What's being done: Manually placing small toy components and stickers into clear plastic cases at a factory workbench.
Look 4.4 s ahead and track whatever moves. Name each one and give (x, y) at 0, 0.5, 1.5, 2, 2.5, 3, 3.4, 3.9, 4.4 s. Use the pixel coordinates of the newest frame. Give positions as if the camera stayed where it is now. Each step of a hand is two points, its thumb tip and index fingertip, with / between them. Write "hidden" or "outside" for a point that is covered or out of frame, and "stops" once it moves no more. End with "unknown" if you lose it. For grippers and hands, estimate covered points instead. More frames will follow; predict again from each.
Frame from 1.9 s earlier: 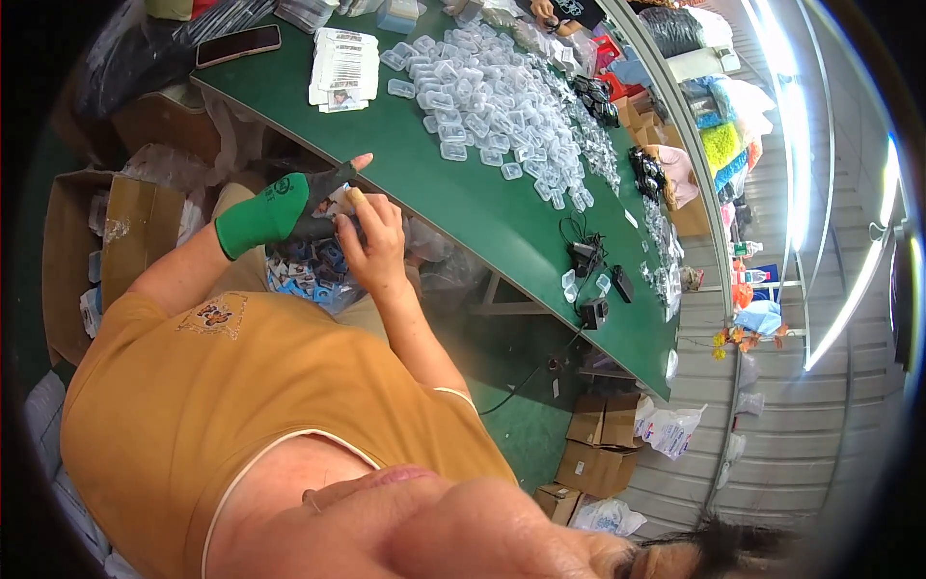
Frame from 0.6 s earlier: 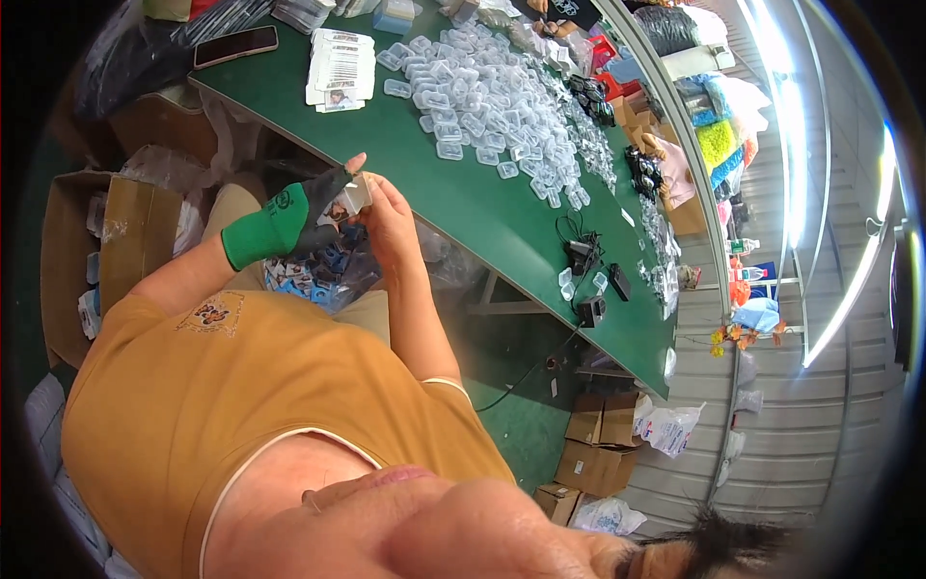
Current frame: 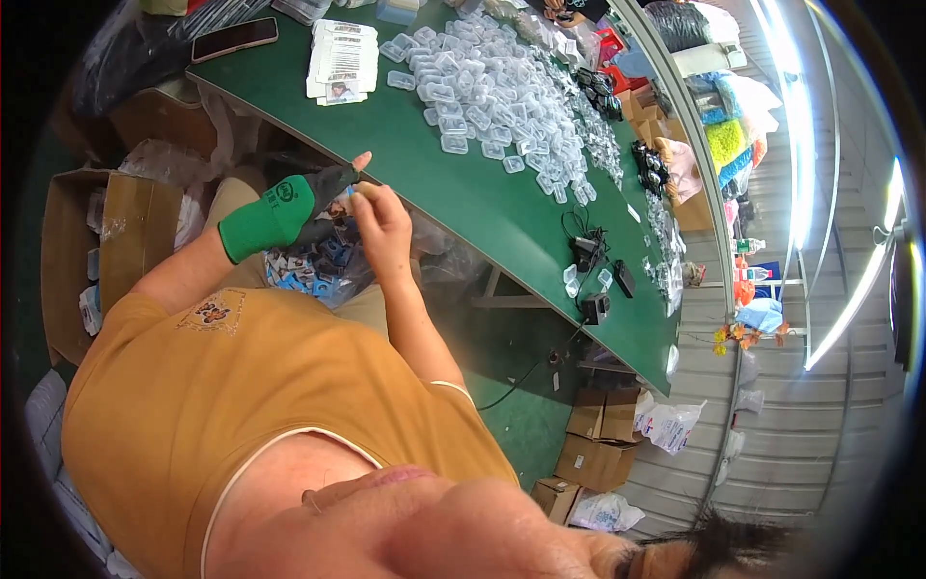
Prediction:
small printed cardboard box: (344, 200) (338, 208) (304, 261) (304, 274) (320, 252) hidden hidden hidden hidden
small printed cardboard box: hidden hidden hidden hidden hidden (337, 93) (341, 126) (346, 195) (335, 178)
left hand: (329, 217)/(365, 157) (334, 226)/(359, 148) (304, 289)/(323, 210) (320, 576)/(312, 543) (311, 262)/(322, 198) (317, 151)/(332, 101) (315, 143)/(332, 108) (323, 196)/(334, 173) (332, 203)/(337, 163)
right hand: (354, 198)/(358, 189) (359, 209)/(357, 195) (329, 247)/(324, 246) (315, 288)/(317, 272) (318, 261)/(330, 234) (330, 244)/(329, 234) (334, 214)/(329, 205) (347, 200)/(343, 193) (433, 145)/(463, 131)

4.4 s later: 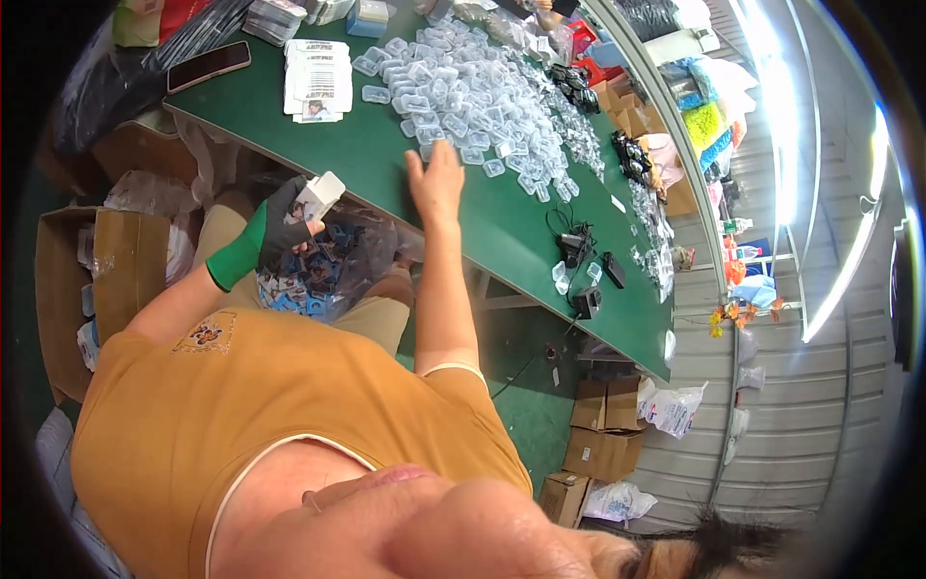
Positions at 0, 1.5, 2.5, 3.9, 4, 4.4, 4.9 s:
small printed cardboard box: (317, 198) (325, 230) (317, 225) (325, 224) (325, 224) (321, 234) (317, 234)
left hand: (316, 223)/(318, 183) (322, 245)/(333, 193) (321, 240)/(339, 168) (321, 235)/(341, 167) (321, 234)/(340, 166) (323, 239)/(336, 174) (317, 241)/(329, 173)
right hand: (410, 155)/(439, 138) (349, 217)/(338, 209) (337, 238)/(339, 219) (342, 204)/(339, 203) (336, 207)/(337, 206) (332, 218)/(334, 220) (327, 233)/(326, 214)

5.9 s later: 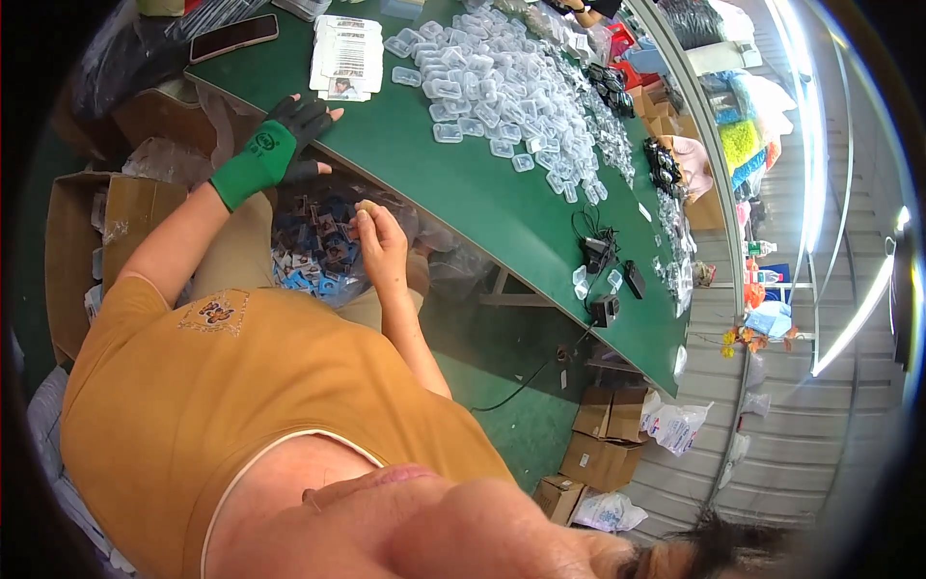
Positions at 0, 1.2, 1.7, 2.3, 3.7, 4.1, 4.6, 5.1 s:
small printed cardboard box: (344, 88) (370, 175) (363, 190) (335, 190) (337, 212) (341, 213) (344, 222) (368, 187)
left hand: (321, 163)/(337, 106) (334, 168)/(355, 146) (340, 204)/(355, 182) (336, 223)/(341, 169) (332, 228)/(360, 164) (344, 223)/(373, 156) (341, 219)/(384, 158) (355, 213)/(370, 152)
right hand: (360, 213)/(356, 206) (401, 178)/(406, 159) (373, 197)/(375, 187) (388, 184)/(391, 164) (356, 209)/(357, 202) (357, 212)/(359, 204) (356, 208)/(364, 188) (373, 192)/(391, 164)

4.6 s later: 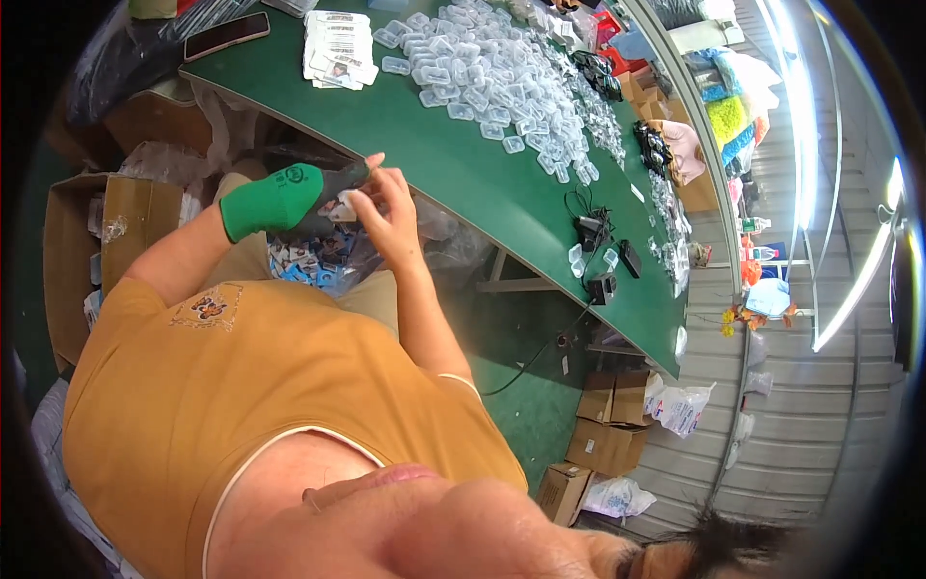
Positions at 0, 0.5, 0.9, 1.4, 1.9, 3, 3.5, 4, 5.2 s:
small printed cardboard box: (342, 207) (365, 171) (358, 171) (342, 181) (332, 195) hidden hidden hidden hidden
small printed cardboard box: hidden hidden hidden hidden hidden (375, 138) (342, 148) (337, 143) (351, 167)
left hand: (338, 204)/(379, 143) (352, 197)/(366, 137) (358, 198)/(368, 151) (338, 197)/(363, 124) (336, 206)/(347, 138) (344, 149)/(375, 89) (341, 168)/(344, 140) (338, 168)/(339, 125) (351, 184)/(372, 122)
right hand: (353, 193)/(360, 174) (369, 176)/(386, 149) (365, 176)/(371, 155) (352, 172)/(356, 173) (339, 205)/(344, 182) (403, 162)/(400, 146) (400, 150)/(401, 139) (445, 80)/(451, 68) (371, 154)/(365, 150)

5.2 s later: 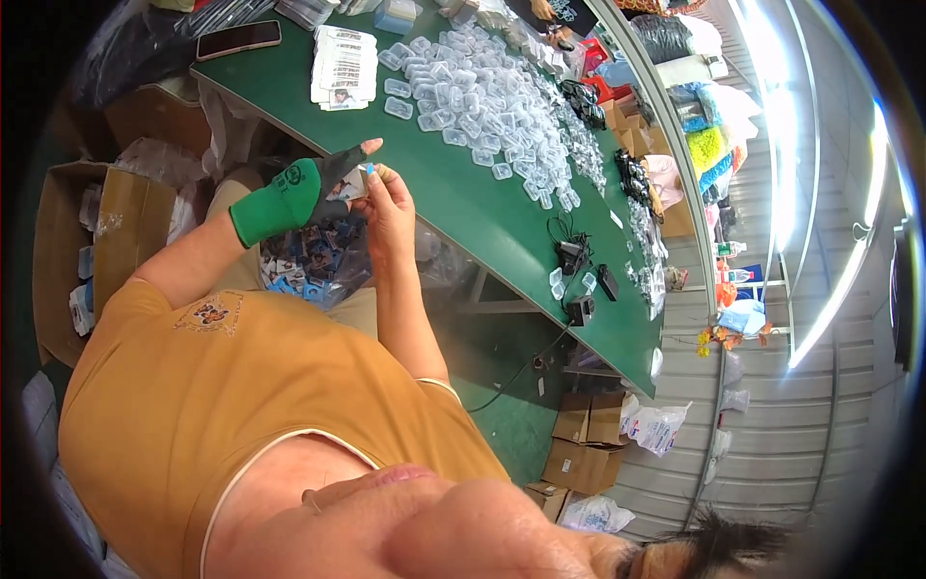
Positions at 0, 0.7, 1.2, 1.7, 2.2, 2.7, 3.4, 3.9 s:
small printed cardboard box: (352, 184) (355, 188) (348, 192) (382, 159) (369, 176) (356, 181) (352, 185) (343, 200)
right hand: (371, 172)/(365, 168) (368, 186)/(368, 184) (359, 202)/(363, 185) (389, 170)/(401, 152) (366, 184)/(385, 159) (388, 164)/(372, 155) (368, 182)/(369, 174) (353, 194)/(358, 172)

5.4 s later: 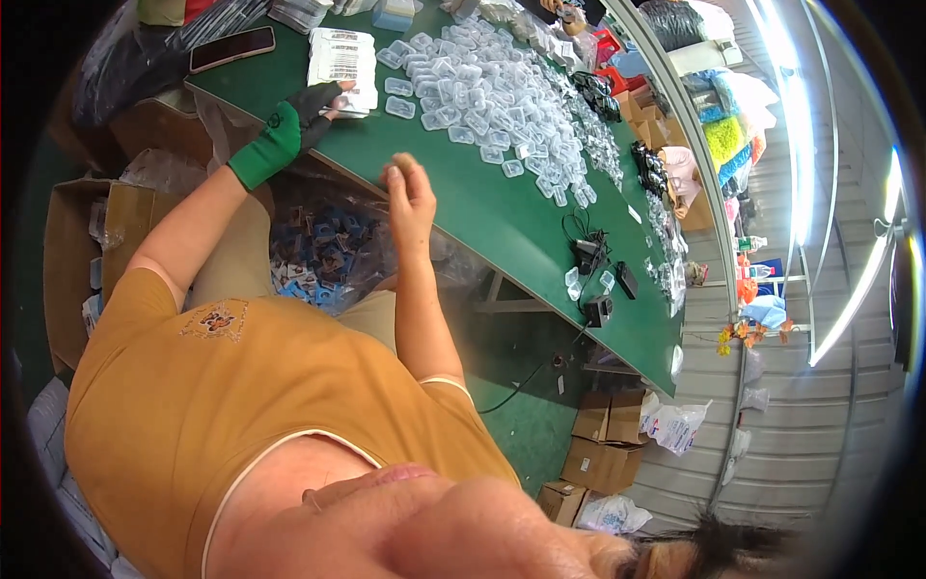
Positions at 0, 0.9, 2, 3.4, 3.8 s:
small printed cardboard box: (349, 104) (338, 159) (359, 193) (341, 212) (342, 205)
small clear plastic case: (401, 107) (404, 107) (393, 184) hidden hidden
left hand: (332, 117)/(350, 80) (334, 182)/(336, 148) (356, 213)/(365, 163) (352, 227)/(369, 159) (346, 218)/(364, 146)
right hand: (390, 169)/(390, 158) (388, 107)/(409, 94) (394, 189)/(409, 171) (357, 211)/(357, 197) (356, 221)/(358, 202)

